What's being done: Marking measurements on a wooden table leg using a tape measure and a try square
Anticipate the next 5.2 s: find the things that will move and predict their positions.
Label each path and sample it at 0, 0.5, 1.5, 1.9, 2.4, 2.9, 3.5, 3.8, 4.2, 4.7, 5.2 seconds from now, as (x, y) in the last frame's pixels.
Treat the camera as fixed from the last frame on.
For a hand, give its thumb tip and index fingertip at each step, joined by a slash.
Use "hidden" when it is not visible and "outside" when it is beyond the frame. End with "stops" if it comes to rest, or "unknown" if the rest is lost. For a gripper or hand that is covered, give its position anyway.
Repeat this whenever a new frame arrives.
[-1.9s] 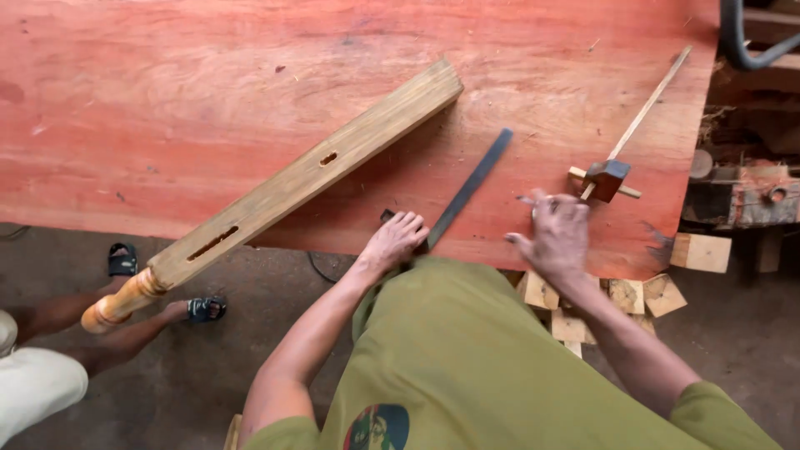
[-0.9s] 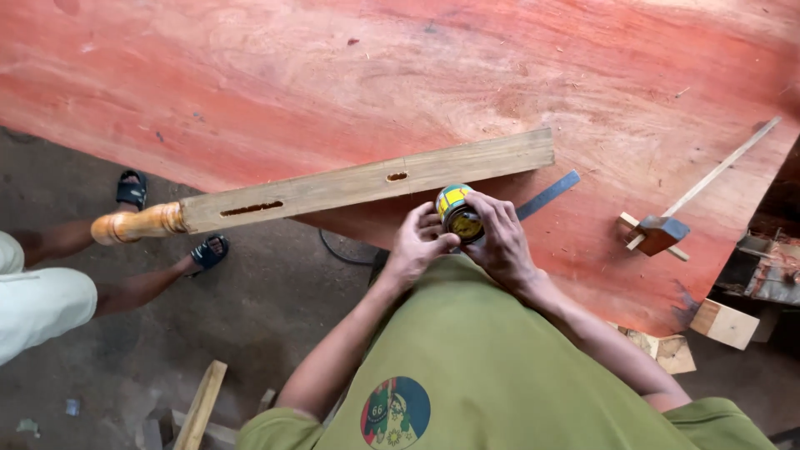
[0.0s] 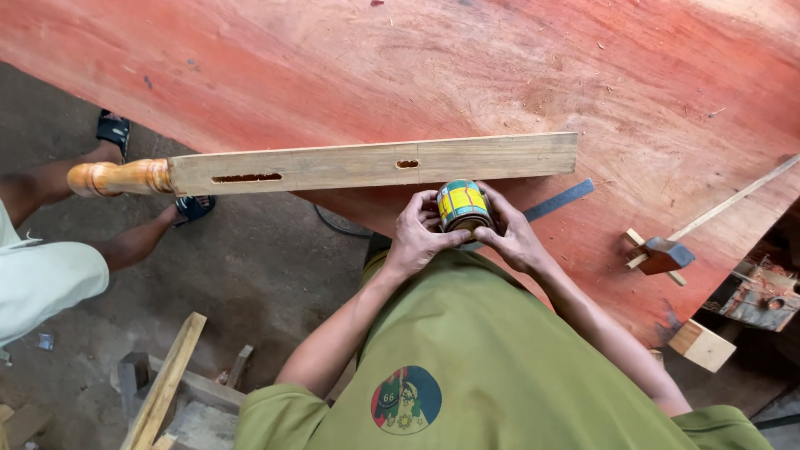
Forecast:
left hand: (470, 238)/(441, 196) (468, 220)/(445, 192) (465, 213)/(444, 189) stops
right hand: (471, 230)/(474, 182) (471, 214)/(471, 188) (469, 210)/(470, 189) (467, 206)/(468, 183) stops

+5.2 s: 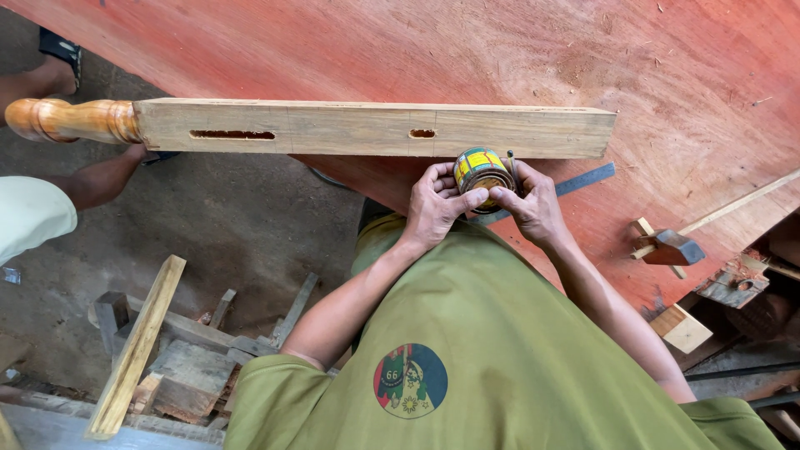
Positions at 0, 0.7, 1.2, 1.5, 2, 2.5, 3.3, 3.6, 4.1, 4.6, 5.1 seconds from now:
thin dark pencil: (514, 167) (587, 148) (542, 137) (537, 142) (534, 143) (521, 144) (484, 134) (484, 133) (490, 133) (498, 136) (509, 135)
right hand: (487, 188)/(489, 167) (583, 147)/(558, 146) (539, 134)/(526, 132) (533, 139)/(521, 137) (527, 139)/(516, 137) (501, 140)/(491, 143) (468, 142)/(468, 147) (469, 138)/(469, 145) (473, 138)/(472, 144) (481, 139)/(476, 142) (488, 134)/(483, 138)

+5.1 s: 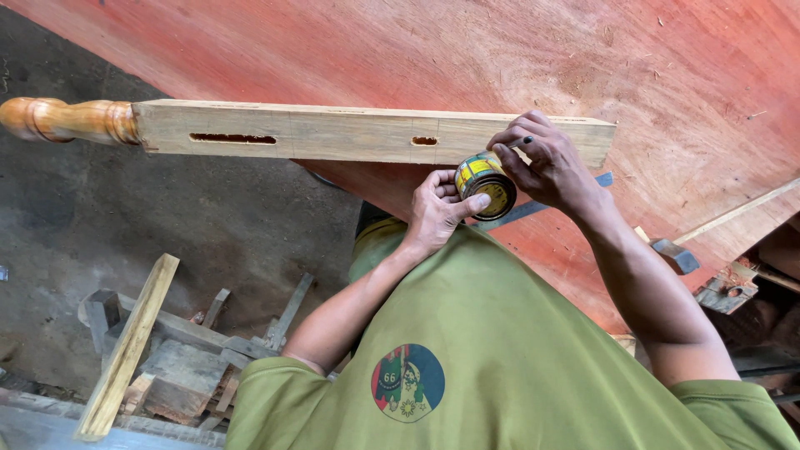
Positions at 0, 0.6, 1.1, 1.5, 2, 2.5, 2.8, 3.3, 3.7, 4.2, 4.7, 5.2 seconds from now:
wooden table leg with mortises: (322, 132) (322, 132) (322, 132) (322, 132) (322, 132) (322, 132) (322, 132) (322, 132) (364, 129) (375, 112) (374, 122) (380, 128)
small yellow tin can: (485, 186) (485, 189) (485, 188) (485, 188) (485, 189) (484, 186) (496, 203) (555, 245) (587, 272) stops
thin dark pencil: (515, 145) (494, 147) (498, 143) (494, 145) (495, 144) (516, 141) (575, 174) (608, 246) (626, 285) (513, 254) (512, 257) (507, 240)
left hand: (486, 196)/(463, 176) (488, 197)/(464, 175) (487, 196)/(463, 175) (488, 197)/(464, 176) (487, 196)/(464, 175) (486, 195)/(462, 174) (500, 219)/(473, 189) (477, 210)/(456, 171) (372, 170)/(342, 114) (382, 160)/(350, 102) (364, 176)/(342, 108) (355, 191)/(337, 120)
right hand: (495, 144)/(489, 148) (474, 152)/(474, 157) (477, 149)/(473, 154) (474, 150)/(472, 157) (474, 149)/(474, 155) (494, 142)/(493, 148) (551, 169)/(546, 174) (540, 264)/(588, 241) (567, 275)/(639, 292) (501, 243)/(499, 257) (500, 246)/(498, 257) (479, 237)/(503, 237)

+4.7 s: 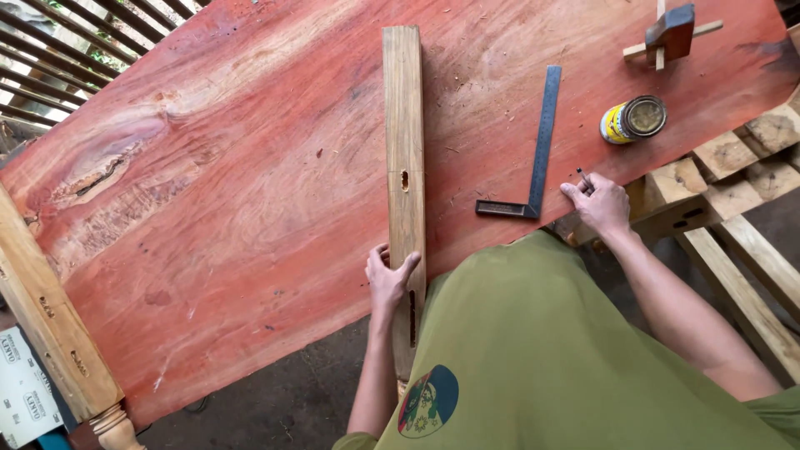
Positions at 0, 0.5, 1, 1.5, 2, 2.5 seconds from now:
wooden table leg with mortises: (408, 229) (415, 227) (408, 206) (350, 233) (347, 248) (345, 247)
metal try square: (540, 162) (540, 162) (575, 138) stops
thin dark pencil: (584, 179) (553, 177) (559, 185) (682, 141) (594, 189) (599, 176)
left hand: (425, 256)/(383, 243) (434, 269)/(389, 251) (423, 270)/(379, 250) (317, 282)/(309, 246) (445, 223)/(379, 187) (385, 251)/(345, 208)
right hand: (566, 185)/(578, 191) (535, 200)/(548, 179) (554, 200)/(555, 184) (618, 168)/(692, 121) (565, 190)/(595, 178) (579, 174)/(600, 175)

